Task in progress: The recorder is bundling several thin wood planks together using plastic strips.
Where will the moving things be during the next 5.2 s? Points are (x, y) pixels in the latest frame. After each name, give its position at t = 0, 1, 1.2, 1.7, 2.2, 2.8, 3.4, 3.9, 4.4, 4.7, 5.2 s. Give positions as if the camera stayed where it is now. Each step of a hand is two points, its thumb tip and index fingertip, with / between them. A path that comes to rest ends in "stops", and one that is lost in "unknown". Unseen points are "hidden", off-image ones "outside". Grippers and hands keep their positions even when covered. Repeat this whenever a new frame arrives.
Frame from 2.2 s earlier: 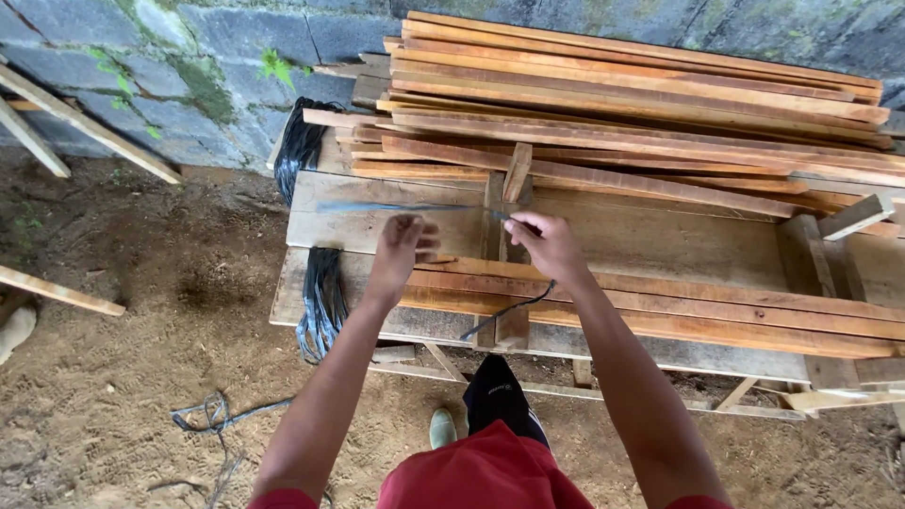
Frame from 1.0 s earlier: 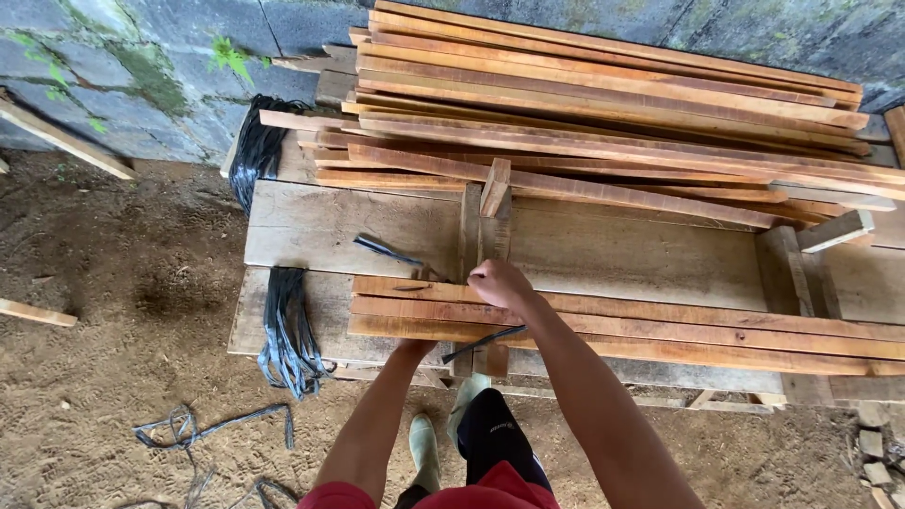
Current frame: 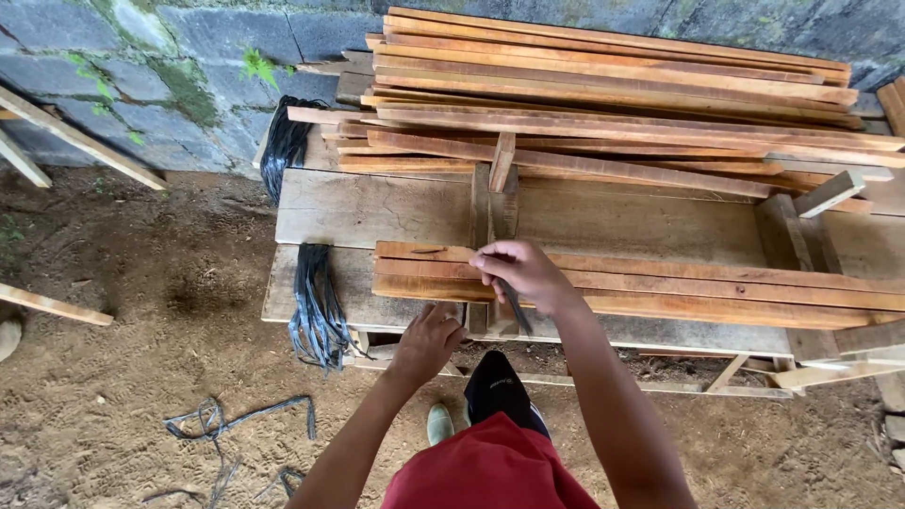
black plastic strip: (478, 280) (457, 260) (452, 253) (455, 253) (460, 273) (461, 260) (462, 260) (464, 273) stops
left hand: (467, 332)/(456, 333) (454, 249)/(462, 247) (452, 222)/(436, 218) (465, 223)/(465, 221) (464, 243)/(469, 255) (451, 223)/(456, 230) (400, 230)/(413, 231) (438, 251)/(449, 258) (436, 269)/(449, 275) (448, 277)/(457, 284) (451, 282)/(439, 269)
right hand: (478, 263)/(475, 262) (468, 224)/(461, 219) (468, 222)/(469, 204) (461, 210)/(468, 229) (485, 242)/(477, 240) (480, 241)/(470, 235) (497, 226)/(490, 230) (477, 202)/(476, 215) (455, 212)/(457, 234) (440, 227)/(447, 243) (445, 215)/(441, 235)

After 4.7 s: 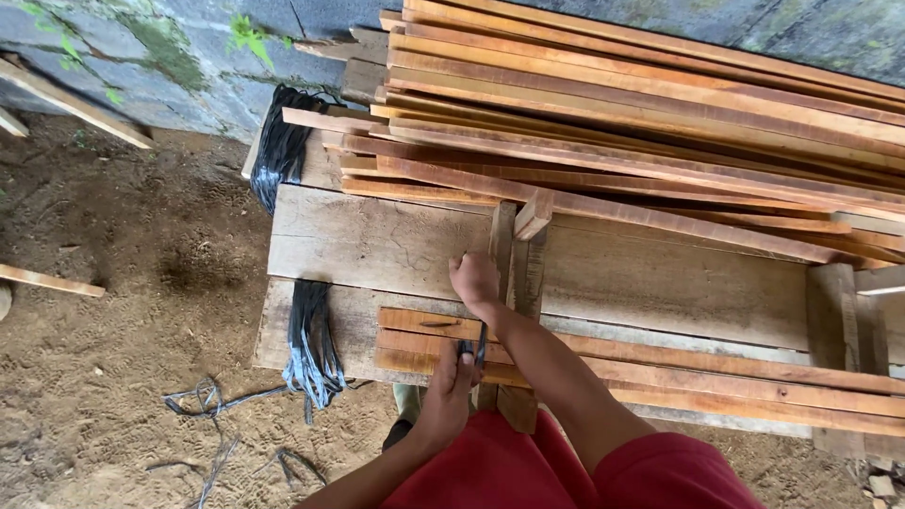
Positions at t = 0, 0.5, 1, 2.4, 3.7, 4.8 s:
black plastic strip: (482, 336) (481, 336) (487, 335) (477, 314) (474, 327) (482, 329)
left hand: (468, 359)/(477, 363) (473, 369)/(457, 343) (486, 362)/(495, 360) (475, 326)/(470, 357) (465, 336)/(451, 353) (469, 305)/(469, 326)
right hand: (456, 261)/(463, 280) (463, 250)/(457, 272) (492, 280)/(487, 290) (470, 260)/(485, 265) (457, 267)/(467, 284) (521, 280)/(522, 290)

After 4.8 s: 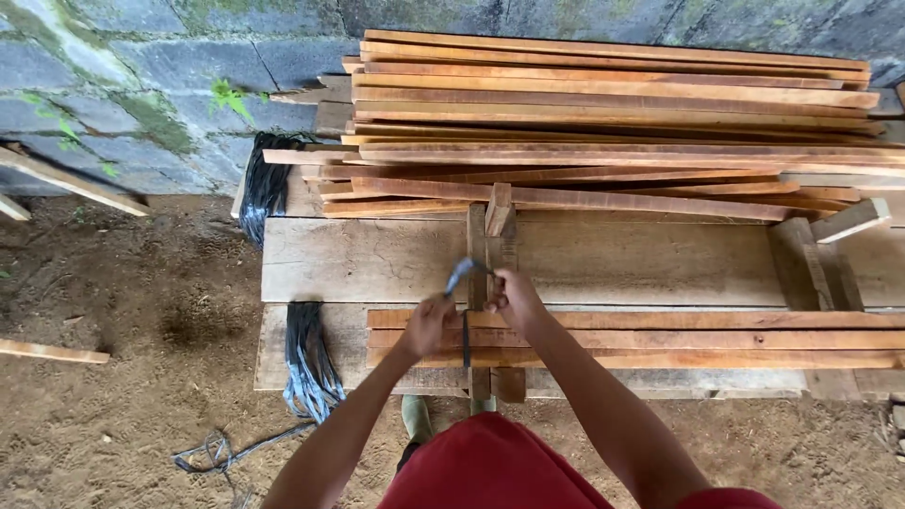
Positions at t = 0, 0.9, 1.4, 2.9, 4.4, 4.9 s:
left hand: (451, 297)/(452, 317) (459, 300)/(457, 312) (464, 315)/(458, 308) stops
right hand: (497, 272)/(498, 281) (477, 314)/(472, 308) (469, 295)/(462, 294) (466, 315)/(472, 315) (460, 275)/(464, 275) (460, 271)/(458, 267)

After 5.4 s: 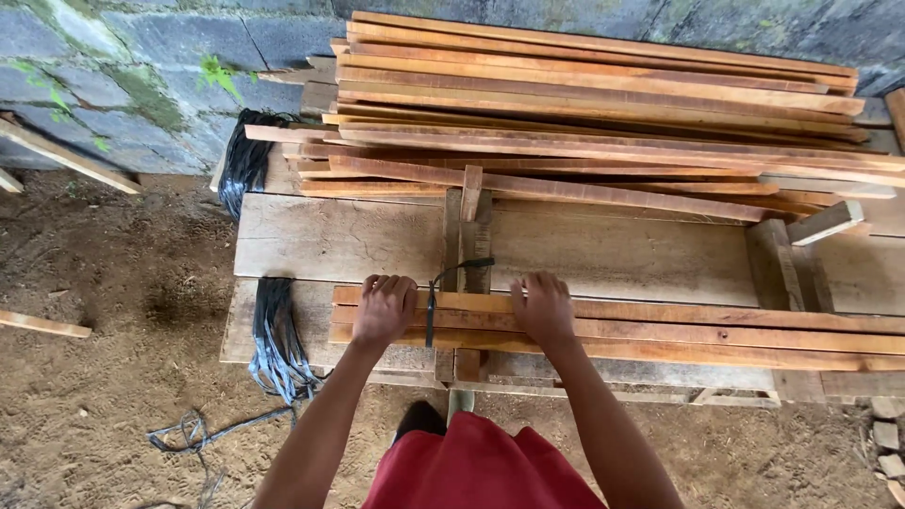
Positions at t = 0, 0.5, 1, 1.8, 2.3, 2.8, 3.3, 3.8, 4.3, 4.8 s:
bundle of thin wood planks: (633, 331) (629, 330) (625, 322) (619, 314) (630, 312) (668, 333) stops
black plastic strip: hidden hidden hidden (282, 340) (319, 343) (606, 362) (662, 391) (679, 332) (726, 313) (762, 293)
left hand: (414, 288)/(411, 291) (408, 285)/(402, 275) (304, 326)/(300, 323) (280, 324)/(281, 331) (341, 374)/(341, 379) (620, 397)/(603, 392) (637, 376)/(645, 375) (618, 327)/(632, 336) (651, 299)/(663, 306) (744, 369)/(715, 295)
right hand: (513, 284)/(526, 289) (526, 296)/(537, 295) (529, 289)/(539, 277) (525, 291)/(535, 281) (525, 303)/(537, 281) (616, 362)/(595, 343) (685, 407)/(664, 407) (749, 340)/(740, 345) (761, 322)/(745, 318) (743, 277)/(736, 279)

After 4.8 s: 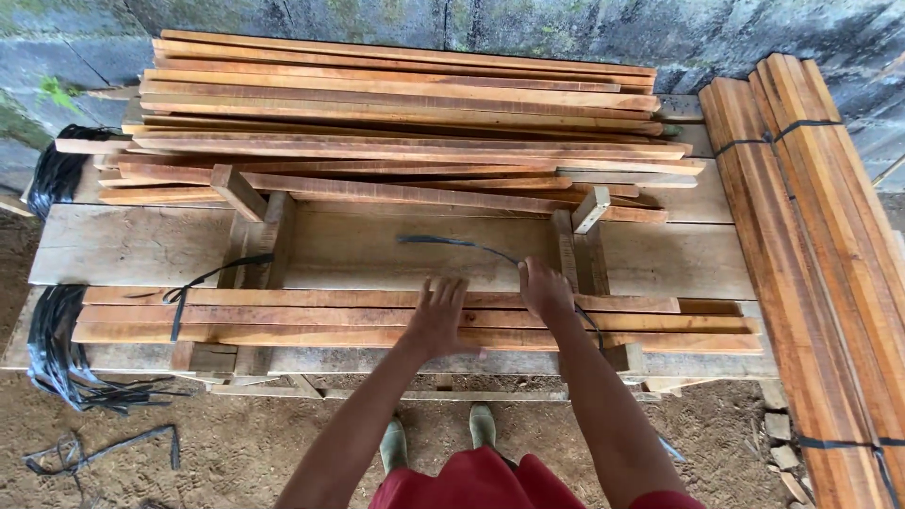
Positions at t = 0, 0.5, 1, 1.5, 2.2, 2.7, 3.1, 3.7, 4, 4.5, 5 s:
black plastic strip: (544, 281) (547, 290) (547, 290) (547, 291) (525, 297) (523, 296) (552, 302) (551, 292) (552, 298) (571, 302) (569, 286)
left hand: (485, 354)/(466, 282) (467, 351)/(470, 290) (468, 354)/(470, 291) (464, 374)/(491, 352) (490, 365)/(495, 346) (525, 345)/(516, 348) (524, 372)/(526, 362) (516, 396)/(539, 379) (513, 391)/(533, 375) (513, 395)/(529, 387) (565, 347)/(578, 338)
right hand: (522, 266)/(527, 269) (520, 277)/(530, 292) (518, 280)/(524, 292) (519, 281)/(511, 281) (508, 289)/(509, 291) (513, 288)/(512, 293) (517, 283)/(519, 291) (550, 323)/(550, 299) (551, 346)/(555, 327) (580, 329)/(563, 325) (587, 253)/(569, 258)

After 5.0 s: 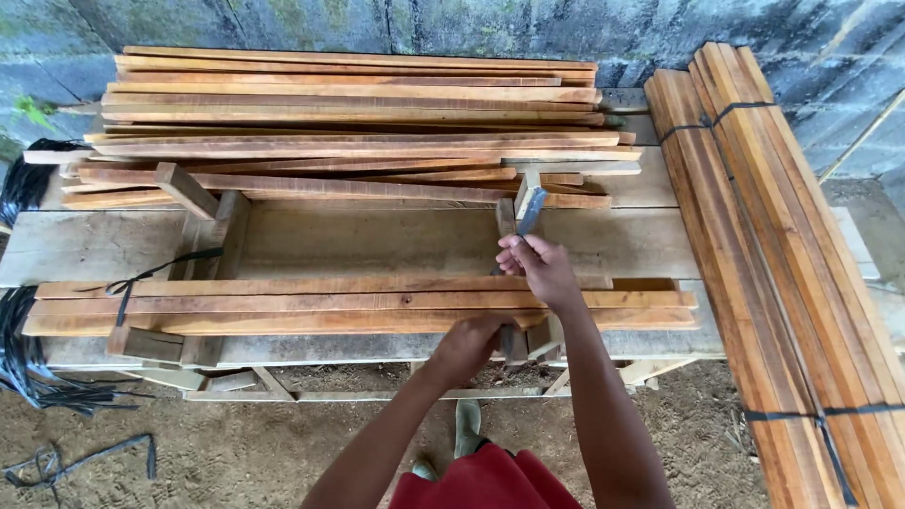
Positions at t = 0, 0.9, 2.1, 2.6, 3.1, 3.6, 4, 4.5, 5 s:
black plastic strip: (503, 274) (506, 268) (490, 262) (492, 267) (490, 266) (495, 265) (489, 279) stops
left hand: (502, 334)/(514, 324) (510, 259)/(513, 255) (509, 276)/(511, 288) (499, 237)/(504, 242) (499, 234)/(490, 242) (497, 263)/(495, 259) (486, 266)/(494, 270) (481, 239)/(488, 247) (427, 262)/(432, 267)
right hand: (517, 241)/(503, 247) (501, 231)/(515, 255) (510, 219)/(500, 222) (502, 236)/(498, 241) (500, 239)/(499, 233) (504, 219)/(504, 229) (513, 259)/(501, 254) (498, 253)/(486, 243) (534, 252)/(530, 247)

